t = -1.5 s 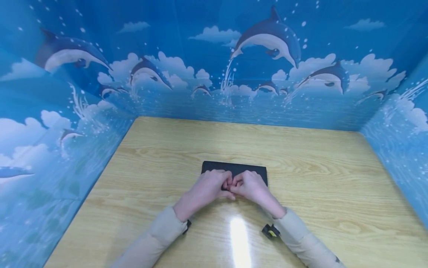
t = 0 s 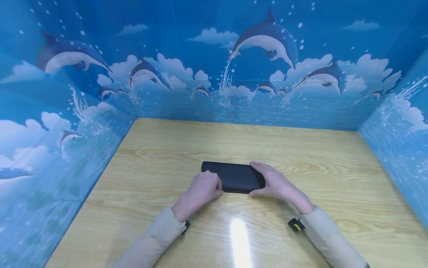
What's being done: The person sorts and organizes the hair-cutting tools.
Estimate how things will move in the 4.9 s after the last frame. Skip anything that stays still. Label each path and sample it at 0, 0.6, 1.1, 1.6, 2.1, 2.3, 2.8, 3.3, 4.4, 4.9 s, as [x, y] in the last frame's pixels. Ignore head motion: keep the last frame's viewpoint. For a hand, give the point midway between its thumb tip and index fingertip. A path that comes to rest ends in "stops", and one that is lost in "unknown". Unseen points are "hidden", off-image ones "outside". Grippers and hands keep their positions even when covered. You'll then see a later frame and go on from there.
left hand: [221, 192] [221, 193] [219, 193] [214, 192] [208, 191] [207, 191] [206, 191] [200, 188] [196, 183] [195, 182]

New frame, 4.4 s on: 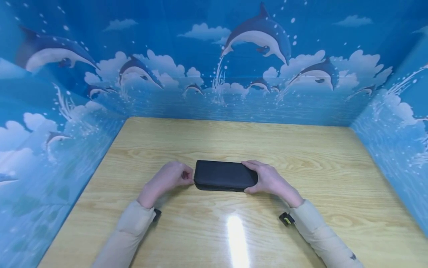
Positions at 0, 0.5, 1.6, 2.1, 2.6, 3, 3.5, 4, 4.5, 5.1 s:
left hand: [190, 183] [189, 182] [189, 177] [190, 174] [190, 172] [191, 170] [191, 167] [191, 164] [191, 166] [194, 167]

